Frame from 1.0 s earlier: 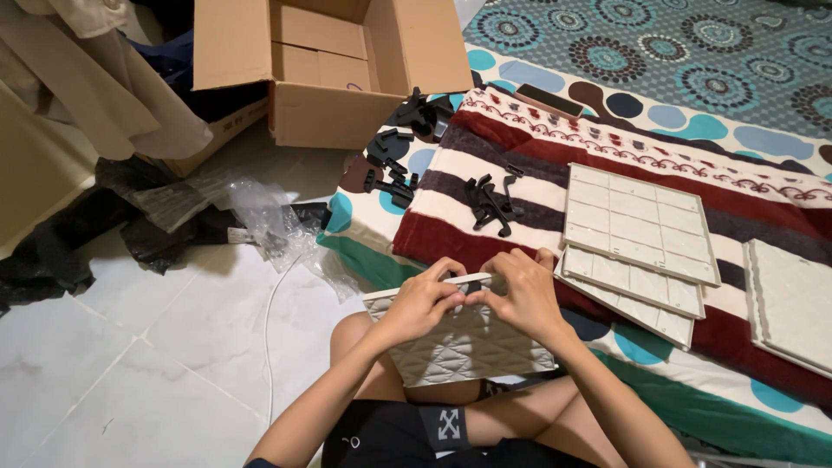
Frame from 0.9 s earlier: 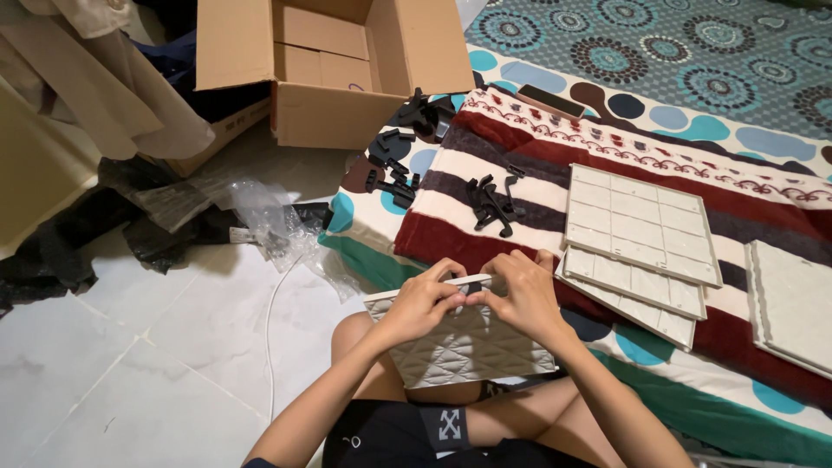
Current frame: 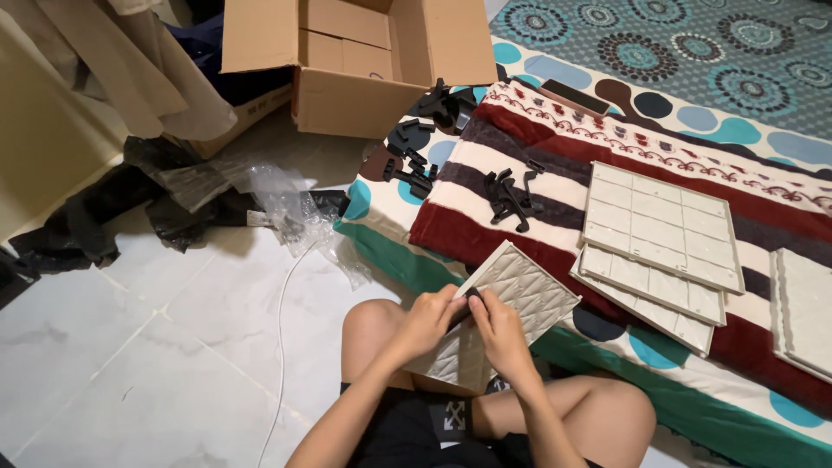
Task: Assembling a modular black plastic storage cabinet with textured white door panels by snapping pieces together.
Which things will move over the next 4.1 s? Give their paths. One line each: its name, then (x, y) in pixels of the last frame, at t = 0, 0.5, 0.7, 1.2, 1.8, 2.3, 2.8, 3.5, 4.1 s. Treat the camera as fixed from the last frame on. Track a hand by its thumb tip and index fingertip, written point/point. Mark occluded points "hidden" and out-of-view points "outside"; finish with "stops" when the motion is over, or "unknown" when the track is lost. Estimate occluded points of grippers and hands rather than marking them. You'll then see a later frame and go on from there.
white quilted door panel: (489, 320) (490, 322) (490, 318) (499, 320) (486, 330) (478, 347) (467, 366) (453, 411) (453, 412)
black plastic door handle: (462, 311) (464, 319) (468, 300) (467, 300) (470, 314) (466, 319) (467, 328) (447, 362) (455, 368)
left hand: (461, 299)/(457, 298) (465, 300)/(467, 301) (456, 300)/(470, 296) (446, 312)/(445, 321) (445, 319)/(436, 325) (437, 316)/(419, 316) (458, 335)/(443, 328) (436, 373)/(430, 366) (449, 378)/(439, 365)
right hand: (474, 297)/(482, 308) (481, 294)/(484, 309) (486, 274)/(486, 292) (482, 275)/(484, 295) (487, 299)/(517, 275) (493, 319)/(504, 287) (469, 338)/(484, 309) (444, 371)/(466, 351) (457, 372)/(471, 351)

